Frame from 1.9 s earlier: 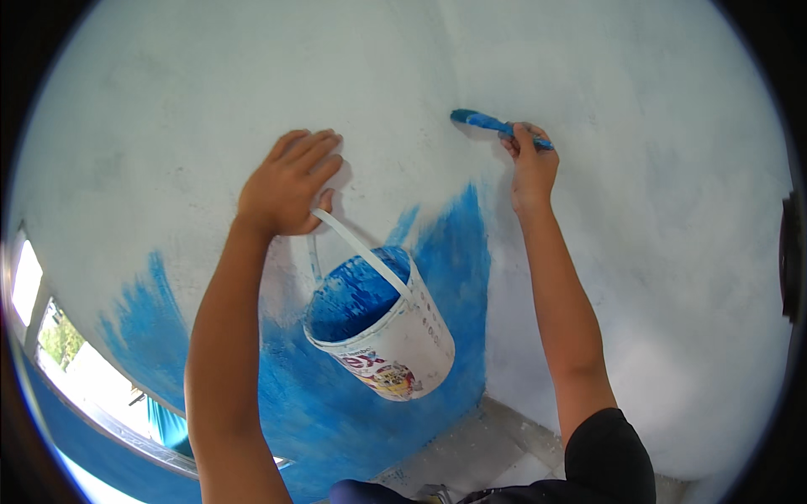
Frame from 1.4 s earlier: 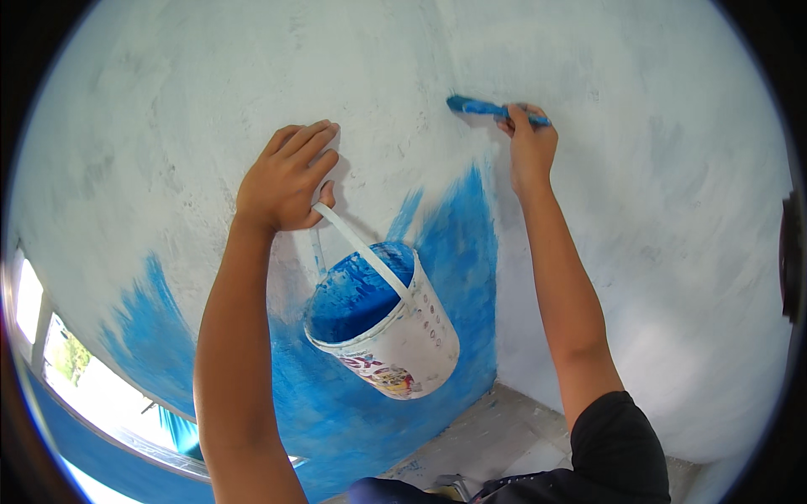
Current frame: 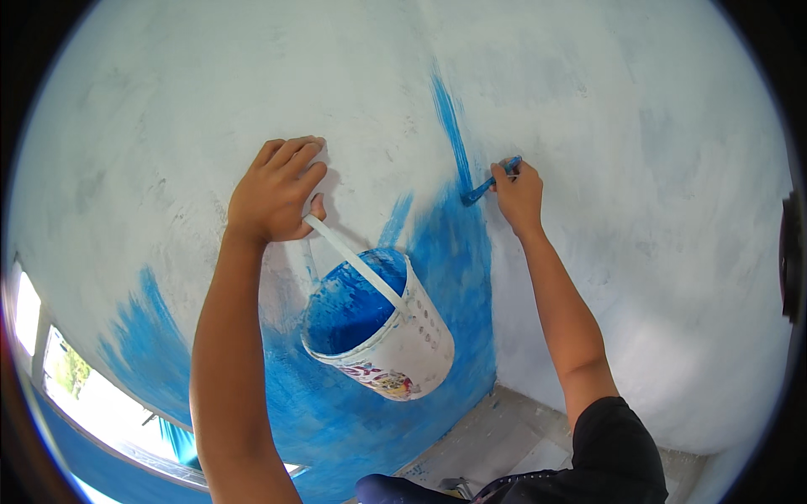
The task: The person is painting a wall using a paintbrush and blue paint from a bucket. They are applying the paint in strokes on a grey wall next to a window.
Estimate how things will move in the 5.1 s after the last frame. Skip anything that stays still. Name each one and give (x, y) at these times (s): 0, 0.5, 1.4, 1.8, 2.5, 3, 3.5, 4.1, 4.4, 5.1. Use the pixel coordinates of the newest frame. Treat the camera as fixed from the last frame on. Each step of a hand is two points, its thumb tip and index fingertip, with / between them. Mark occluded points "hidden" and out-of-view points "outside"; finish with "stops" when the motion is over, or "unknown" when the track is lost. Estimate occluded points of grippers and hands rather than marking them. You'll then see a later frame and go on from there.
blue paintbrush: (489, 184) (483, 115) (444, 158) (512, 231) (482, 123) (420, 33) (485, 194) (484, 162) (457, 55) (455, 66)
right hand: (496, 153)/(499, 161) (503, 100)/(498, 100) (453, 153)/(451, 150) (522, 222)/(518, 223) (490, 104)/(488, 108) (429, 37)/(430, 38) (498, 193)/(492, 196) (488, 150)/(482, 154) (463, 38)/(457, 42) (469, 66)/(457, 65)

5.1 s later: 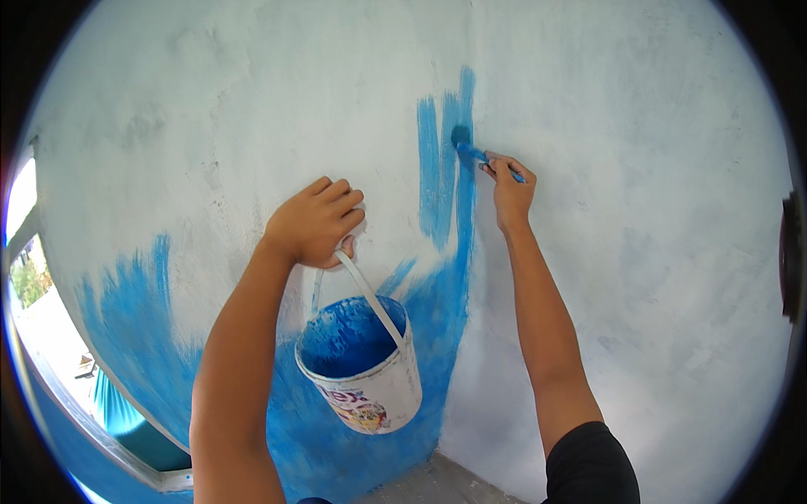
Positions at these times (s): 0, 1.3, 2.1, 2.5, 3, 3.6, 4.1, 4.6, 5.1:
blue paintbrush: (484, 156) (474, 99) (471, 269) (484, 141) (469, 294) (460, 287) (477, 179) (440, 315) (442, 289)
right hand: (496, 160)/(486, 155) (482, 105)/(477, 96) (477, 256)/(471, 263) (495, 141)/(484, 139) (472, 281)/(468, 285) (469, 285)/(459, 285) (481, 185)/(471, 180) (445, 302)/(440, 305) (450, 292)/(439, 288)

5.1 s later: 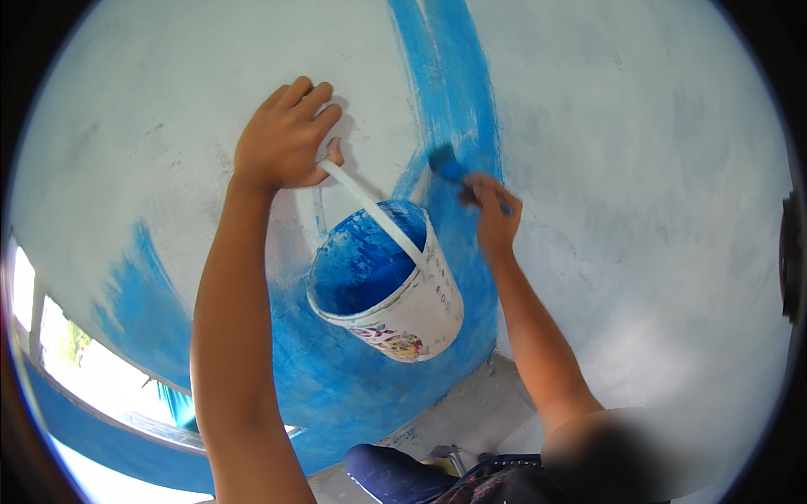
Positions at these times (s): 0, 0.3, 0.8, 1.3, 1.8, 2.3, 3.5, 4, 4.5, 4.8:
white paint bucket: (387, 281) (387, 281) (355, 322) (319, 353) (338, 344) (337, 416) (425, 480) (432, 480) (425, 475) (431, 469)
blue paintbrush: (468, 180) (469, 231) (427, 30) (432, 174) (423, 170) (458, 296) (440, 473) (440, 460) (433, 452) (446, 443)
left hand: (330, 141)/(329, 112) (330, 155)/(330, 131) (280, 221)/(277, 197) (252, 228)/(267, 186) (261, 228)/(267, 186) (266, 358)/(279, 330) (365, 451)/(379, 441) (390, 455)/(395, 446) (391, 456)/(395, 442) (400, 445)/(401, 433)
right hand: (478, 182)/(465, 179) (466, 210)/(462, 214) (444, 25)/(428, 25) (429, 158)/(425, 167) (429, 171)/(413, 175) (468, 288)/(455, 286) (450, 473)/(440, 467) (438, 462)/(436, 459) (430, 452)/(423, 444) (442, 439)/(438, 431)

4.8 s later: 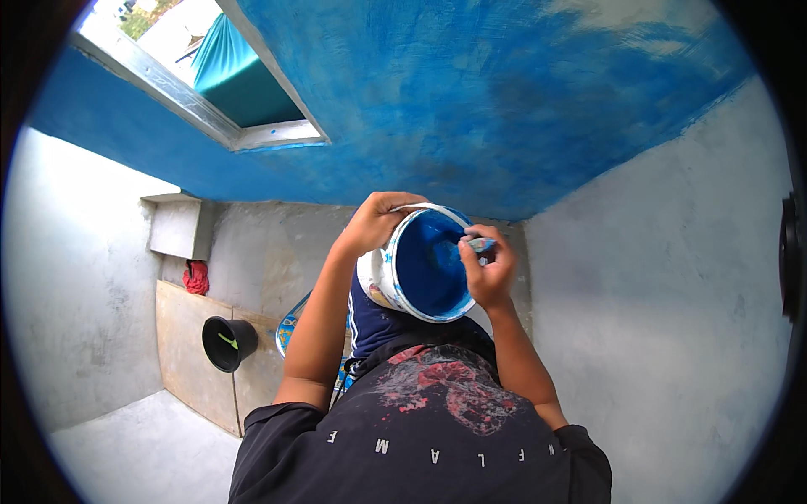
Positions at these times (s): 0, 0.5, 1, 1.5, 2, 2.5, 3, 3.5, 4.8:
white paint bucket: (420, 262) (438, 254) (436, 252) (428, 251) (462, 244) (516, 125) outside outside outside
blue paintbrush: (464, 248) (460, 260) (480, 249) (488, 238) (532, 259) (652, 232) hidden hidden hidden
left hand: (416, 213)/(427, 203) (426, 206)/(437, 196) (429, 203)/(436, 197) (414, 201)/(417, 200) (428, 176)/(442, 180) outside unknown
right hand: (464, 241)/(468, 230) (460, 275)/(455, 264) (477, 254)/(484, 241) (503, 254)/(499, 247) (574, 275)/(557, 270) (676, 270)/(669, 237) unknown

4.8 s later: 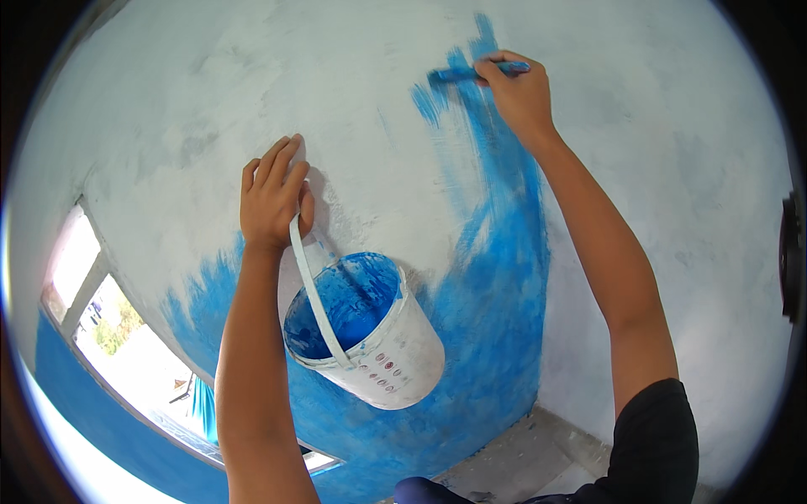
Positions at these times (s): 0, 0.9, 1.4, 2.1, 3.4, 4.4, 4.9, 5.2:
blue paintbrush: (475, 73) (487, 235) (497, 237) (490, 191) (504, 174) (477, 265) (481, 285) (464, 188)
left hand: (296, 188)/(300, 174) (295, 188)/(296, 178) (297, 187)/(298, 180) (299, 192)/(297, 182) (300, 193)/(297, 180) (318, 200)/(309, 180) (318, 201)/(308, 183) (309, 198)/(303, 180)
right hand: (478, 69)/(476, 71) (488, 217)/(485, 215) (495, 217)/(494, 221) (491, 181)/(492, 188) (510, 180)/(507, 177) (475, 250)/(474, 250) (481, 277)/(475, 272) (473, 199)/(470, 191)

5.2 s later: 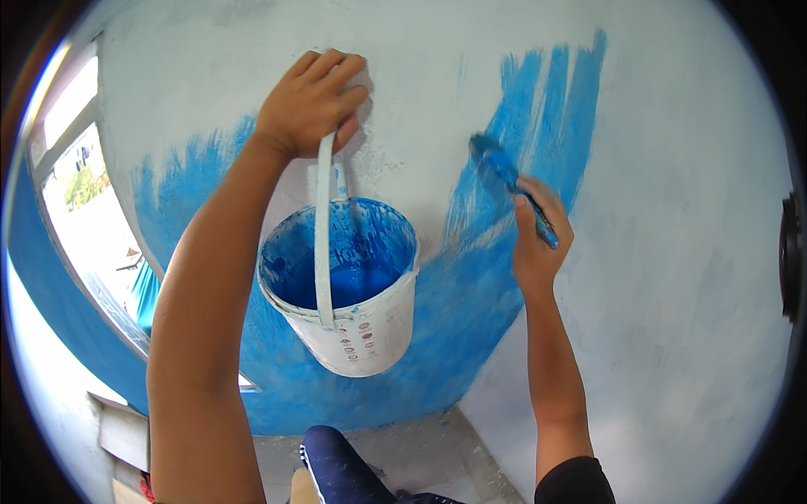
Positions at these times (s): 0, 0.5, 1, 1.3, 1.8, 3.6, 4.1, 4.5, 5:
blue paintbrush: (513, 185) (507, 146) (493, 136) (512, 131) (538, 104) (453, 191) (446, 208) (464, 190) (460, 240)
right hand: (516, 201)/(517, 191) (508, 139)/(506, 131) (495, 118)/(493, 126) (521, 118)/(519, 122) (545, 98)/(536, 101) (453, 196)/(454, 195) (447, 216)/(447, 206) (458, 191)/(456, 189) (461, 238)/(459, 233)

